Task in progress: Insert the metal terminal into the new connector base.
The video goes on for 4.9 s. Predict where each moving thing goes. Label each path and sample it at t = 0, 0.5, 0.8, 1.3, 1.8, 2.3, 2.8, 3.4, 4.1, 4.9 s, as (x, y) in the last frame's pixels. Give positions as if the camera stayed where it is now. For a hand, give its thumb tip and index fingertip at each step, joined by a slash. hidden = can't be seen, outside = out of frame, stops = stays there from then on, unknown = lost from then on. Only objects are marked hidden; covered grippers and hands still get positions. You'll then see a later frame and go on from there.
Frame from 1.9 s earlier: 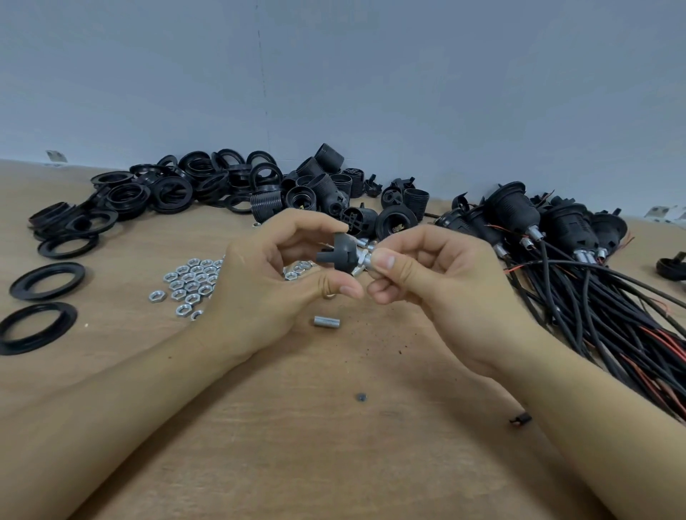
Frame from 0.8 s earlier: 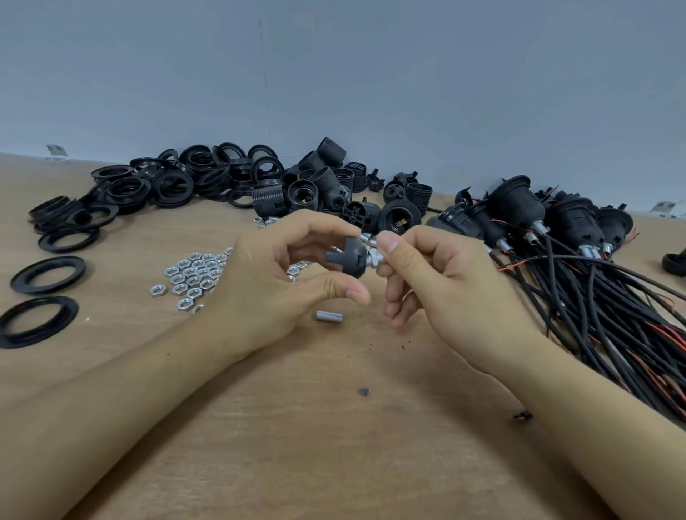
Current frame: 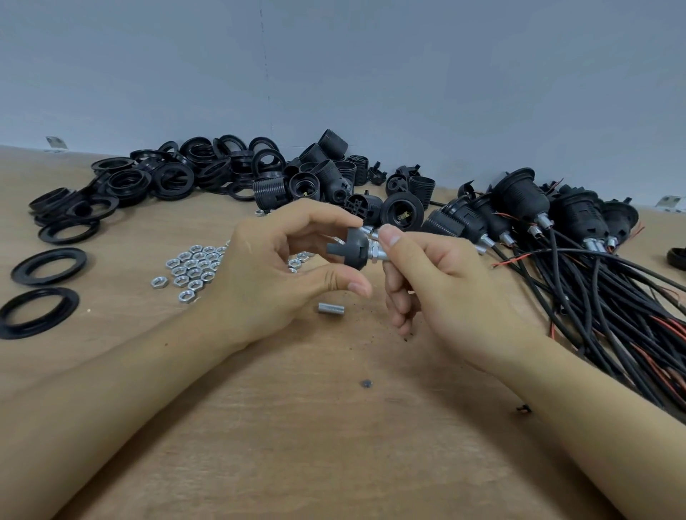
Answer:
left hand: (375, 280)/(359, 216) (372, 280)/(357, 218) (376, 280)/(360, 215) (375, 272)/(357, 210) (370, 268)/(354, 209) (377, 279)/(363, 215) (377, 277)/(358, 213) (374, 274)/(361, 215) (376, 277)/(357, 214) (367, 266)/(352, 213)
right hand: (381, 227)/(390, 288) (372, 257)/(375, 258) (390, 223)/(380, 282) (391, 219)/(384, 266) (381, 244)/(380, 259) (385, 232)/(384, 280) (378, 239)/(379, 272) (379, 246)/(383, 275) (385, 239)/(393, 284) (566, 194)/(566, 209)

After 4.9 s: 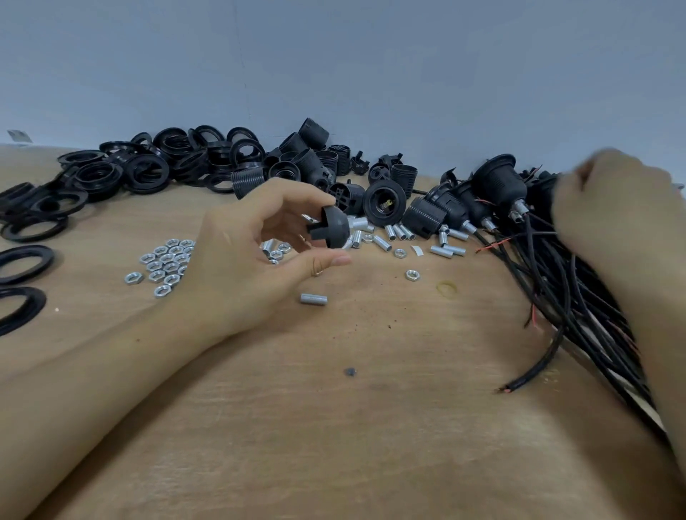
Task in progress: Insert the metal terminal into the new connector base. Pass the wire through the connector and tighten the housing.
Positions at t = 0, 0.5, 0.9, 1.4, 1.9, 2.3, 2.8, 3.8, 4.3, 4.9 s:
black domed socket cap: (332, 227) (337, 236) (339, 239) (337, 239) (315, 220) (303, 218) (301, 201) (315, 217) (325, 224) (335, 240)
threaded metal tube with nut: hidden hidden hidden hidden (340, 214) (315, 195) hidden hidden hidden (311, 247)
black two-core cable: hidden hidden hidden (594, 138) (420, 175) (434, 208) (437, 178) (458, 170) (483, 191) (449, 217)
left hand: (348, 254)/(331, 199) (357, 261)/(340, 210) (357, 264)/(344, 210) (356, 261)/(342, 215) (338, 240)/(316, 188) (336, 231)/(305, 199) (284, 160)/(332, 203) (295, 161)/(350, 211) (308, 194)/(336, 228) (359, 260)/(357, 212)
right hand: (543, 176)/(544, 192) (559, 257)/(611, 262) (599, 205)/(612, 205) (607, 82)/(619, 75) (437, 190)/(421, 174) (438, 201)/(411, 214) (464, 147)/(455, 153) (436, 167)/(432, 175) (402, 179)/(445, 199) (371, 216)/(365, 232)

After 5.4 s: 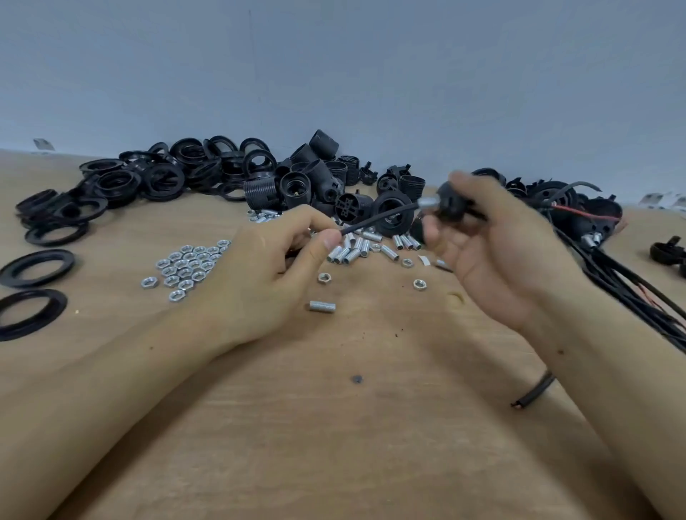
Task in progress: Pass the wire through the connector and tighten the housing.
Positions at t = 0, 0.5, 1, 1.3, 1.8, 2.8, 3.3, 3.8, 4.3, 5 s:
black domed socket cap: (453, 202) (590, 168) hidden hidden hidden hidden hidden (463, 309) (446, 315) (451, 303)
threaded metal tube with nut: (429, 202) (595, 188) hidden hidden hidden hidden hidden hidden hidden hidden
black two-core cable: (391, 212) (608, 277) (407, 234) (411, 225) (408, 241) (392, 245) (395, 237) (412, 229) (404, 255) (508, 346)
black threaded socket body: (295, 190) (295, 190) (295, 190) (295, 190) (295, 190) (297, 204) (276, 223) (275, 214) (330, 263) (326, 253)
left hand: (335, 229)/(341, 239) (345, 251)/(343, 259) (286, 240)/(279, 212) (266, 245)/(281, 240) (291, 235)/(299, 226) (290, 210)/(294, 211) (308, 224)/(303, 217) (292, 209)/(271, 197) (341, 208)/(357, 224) (324, 182)/(349, 237)
right hand: (447, 174)/(439, 195) (589, 135)/(576, 132) (416, 239)/(386, 231) (414, 225)/(402, 236) (408, 238)/(399, 244) (395, 241)/(392, 249) (392, 233)/(398, 242) (410, 221)/(409, 234) (392, 225)/(392, 237) (386, 225)/(383, 232)

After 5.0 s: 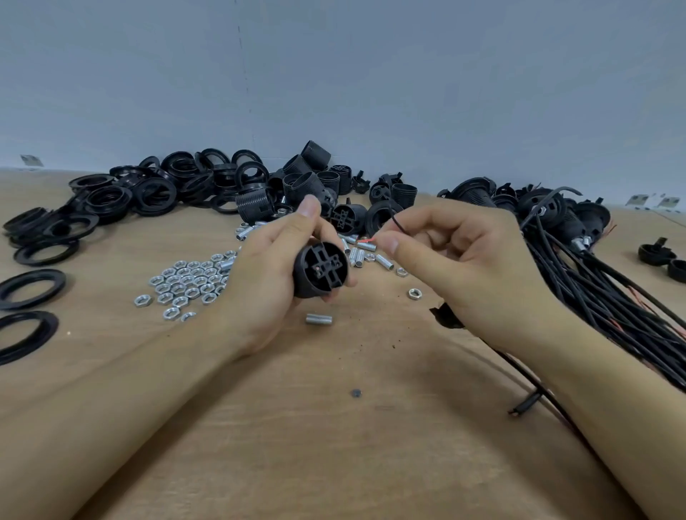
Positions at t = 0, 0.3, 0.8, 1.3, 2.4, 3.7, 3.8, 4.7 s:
black two-core cable: (504, 357) (428, 265) (416, 270) (409, 278) (361, 269) (386, 294) (382, 297) (377, 300)
black threaded socket body: (320, 268) (317, 269) (326, 274) (328, 281) (327, 285) (324, 290) (322, 290) (312, 288)
left hand: (316, 197)/(343, 252) (312, 192)/(339, 251) (316, 197)/(341, 258) (319, 199)/(348, 264) (315, 200)/(339, 276) (300, 201)/(338, 277) (295, 204)/(332, 274) (279, 200)/(321, 277)
right hand: (380, 239)/(377, 245) (364, 252)/(362, 261) (356, 260)/(354, 274) (354, 270)/(359, 281) (359, 256)/(352, 237) (343, 289)/(342, 300) (340, 290)/(342, 302) (324, 292)/(332, 303)

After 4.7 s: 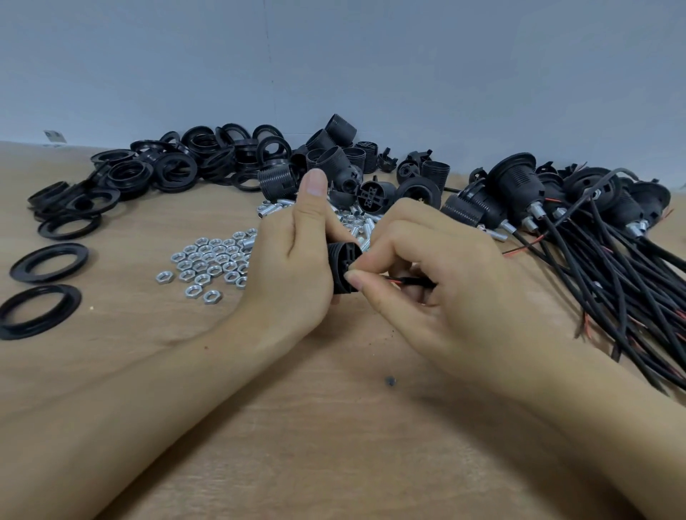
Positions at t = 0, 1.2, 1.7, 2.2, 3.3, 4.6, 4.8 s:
black domed socket cap: hidden hidden (500, 307) (442, 231) (408, 230) (411, 237) (407, 243)
black two-core cable: (416, 282) (441, 268) (541, 340) (414, 210) (456, 229) (465, 249) (457, 250)
black threaded socket body: (343, 267) (343, 246) (336, 236) (332, 218) (345, 222) (368, 241) (369, 245)
left hand: (309, 169)/(353, 256) (304, 162)/(348, 222) (301, 157)/(345, 222) (318, 204)/(337, 178) (363, 185)/(357, 156) (357, 174)/(355, 230) (357, 177)/(358, 238)
right hand: (357, 272)/(366, 284) (375, 244)/(369, 255) (470, 349)/(459, 292) (404, 261)/(413, 205) (395, 251)/(395, 192) (400, 249)/(378, 224) (400, 243)/(383, 251)

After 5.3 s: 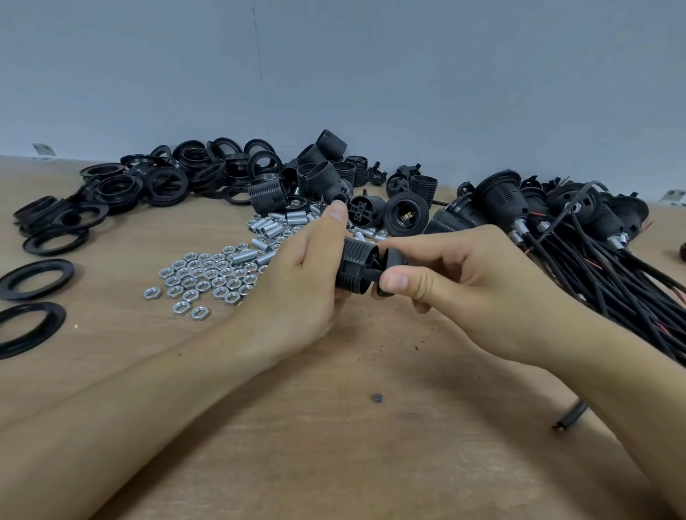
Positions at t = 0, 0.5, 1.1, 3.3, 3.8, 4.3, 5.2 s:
black domed socket cap: (391, 268) (395, 270) (387, 272) (388, 257) (429, 224) (418, 237) (472, 194)
threaded metal tube with nut: hidden hidden hidden hidden (446, 240) (434, 251) (485, 211)
black two-core cable: hidden hidden hidden (412, 269) (466, 251) (453, 260) (500, 228)
black threaded socket body: (355, 266) (358, 268) (350, 268) (357, 256) (397, 206) (385, 222) (444, 169)
left hand: (344, 200)/(353, 265) (344, 200)/(353, 271) (333, 203)/(326, 263) (332, 195)/(361, 192) (284, 220)/(276, 227) (319, 241)/(322, 234) (296, 207)/(299, 203)
right hand: (381, 272)/(372, 271) (385, 269)/(378, 276) (376, 280)/(374, 276) (353, 287)/(357, 217) (401, 240)/(407, 213) (391, 253)/(398, 227) (444, 199)/(456, 183)

